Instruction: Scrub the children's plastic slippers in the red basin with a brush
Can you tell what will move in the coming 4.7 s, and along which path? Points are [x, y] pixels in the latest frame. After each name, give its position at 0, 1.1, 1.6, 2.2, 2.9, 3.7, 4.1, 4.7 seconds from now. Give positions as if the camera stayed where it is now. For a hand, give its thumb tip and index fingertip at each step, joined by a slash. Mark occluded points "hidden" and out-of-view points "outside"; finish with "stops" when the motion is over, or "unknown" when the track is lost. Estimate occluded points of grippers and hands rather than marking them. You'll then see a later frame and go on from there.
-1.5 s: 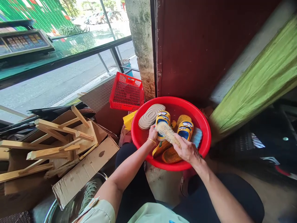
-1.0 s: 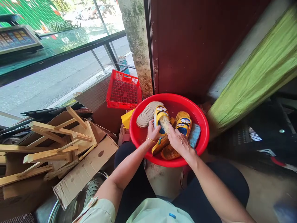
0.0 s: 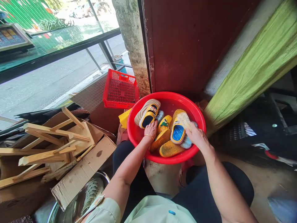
cream scrubbing brush: [185, 122] [178, 120] [181, 121] [177, 122] [174, 120] [235, 111] [168, 117] [174, 119]
light blue cartoon clog: [160, 116] [166, 112] [174, 122] [169, 123] [170, 124] [172, 125] [174, 130] [160, 124]
left hand: [155, 128]/[157, 122] [155, 122]/[154, 112] [171, 136]/[168, 125] [170, 131]/[166, 123] unknown
right hand: [187, 129]/[188, 125] [182, 130]/[182, 122] [182, 130]/[182, 123] [178, 132]/[179, 123] [176, 131]/[179, 120] [205, 132]/[218, 117] [177, 128]/[176, 118] [179, 131]/[178, 121]

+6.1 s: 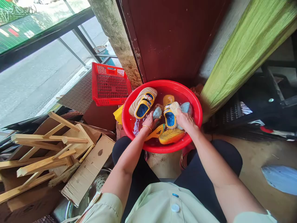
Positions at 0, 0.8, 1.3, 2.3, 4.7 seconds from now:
cream scrubbing brush: [175, 110] [173, 110] [176, 108] [183, 104] [164, 111]
light blue cartoon clog: [157, 113] [150, 125] [150, 125] [150, 125] [151, 122]
yellow slipper with green insole: [155, 132] [156, 132] [154, 116] [154, 108] [159, 101]
left hand: [158, 120]/[155, 112] [156, 135]/[158, 125] [153, 120]/[152, 110] [154, 113]/[148, 104] [149, 111]/[158, 109]

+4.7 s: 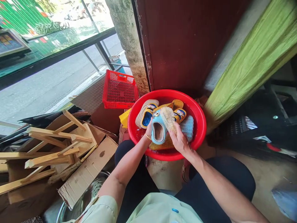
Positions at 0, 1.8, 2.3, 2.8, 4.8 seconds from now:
cream scrubbing brush: [169, 119] [161, 127] [170, 131] [183, 120] [168, 115]
light blue cartoon clog: [159, 127] [146, 114] [154, 114] [166, 106] [161, 109]
left hand: [154, 117]/[163, 117] [138, 112]/[146, 109] [153, 115]/[152, 110] [164, 105]/[164, 105] unknown
right hand: [171, 132]/[172, 122] [169, 135]/[166, 126] [177, 136]/[172, 130] [190, 127]/[188, 120] [173, 123]/[172, 118]

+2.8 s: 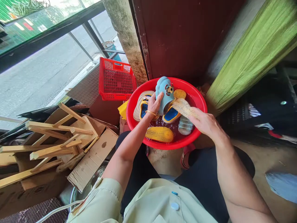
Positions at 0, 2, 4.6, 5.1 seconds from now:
cream scrubbing brush: [183, 108] [167, 105] [159, 118] [189, 101]
yellow clog with textured sole: [159, 134] hidden [146, 107] [170, 103]
right hand: [190, 116]/[188, 108] [172, 113]/[171, 107] [166, 127]/[162, 117] [196, 111]/[195, 100]

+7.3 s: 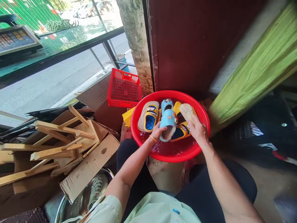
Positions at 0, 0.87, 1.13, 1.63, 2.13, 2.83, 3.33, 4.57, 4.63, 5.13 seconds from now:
cream scrubbing brush: [188, 114] [181, 113] [180, 117] [173, 131] [171, 130] [169, 130] [184, 121] [176, 123] [175, 123] [178, 127]
light blue cartoon clog: [168, 125] [168, 126] [164, 121] [168, 122] [163, 121] [156, 116] [163, 114] [175, 136] stops
left hand: [167, 128]/[166, 124] [167, 125]/[171, 126] [162, 118]/[165, 117] [169, 124]/[164, 119] [161, 116]/[167, 117] [156, 113]/[156, 109] [168, 120]/[160, 109] [164, 124]/[163, 118] [159, 121]/[156, 113] [154, 123]/[144, 120]
right hand: [188, 122]/[190, 116] [182, 123]/[183, 115] [183, 129]/[184, 119] [175, 131]/[175, 126] [170, 130]/[170, 122] [171, 135]/[169, 128] [188, 130]/[187, 121] [180, 132]/[180, 124] [180, 132]/[180, 124] [183, 137]/[182, 128]

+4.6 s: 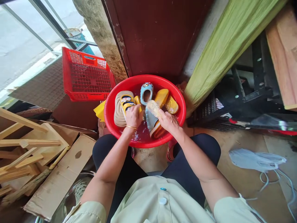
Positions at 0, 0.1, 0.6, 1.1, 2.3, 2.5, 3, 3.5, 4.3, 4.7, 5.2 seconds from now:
cream scrubbing brush: [154, 109] [152, 109] [156, 113] [155, 113] [156, 112] [156, 112] [156, 113] [155, 113] [154, 113] [146, 113] [146, 113]
yellow slipper with blue insole: [128, 105] [125, 104] [130, 110] [134, 110] [141, 112] [141, 113] [142, 113] [142, 113] [142, 112] [142, 111] [142, 109]
beige slipper with ridged sole: [120, 108] [120, 108] [123, 104] [126, 102] [122, 111] stops
left hand: [141, 112]/[141, 106] [136, 110]/[131, 102] [132, 112]/[120, 111] [133, 111]/[124, 105] [139, 114]/[133, 107] stops
right hand: [158, 117]/[158, 109] [159, 117]/[158, 110] [162, 121]/[160, 113] [160, 121]/[158, 112] [160, 120]/[160, 112] [160, 121]/[160, 112] [160, 121]/[159, 112] [159, 121]/[159, 112] [157, 121]/[157, 111] [153, 122]/[151, 114] [153, 123]/[151, 115]

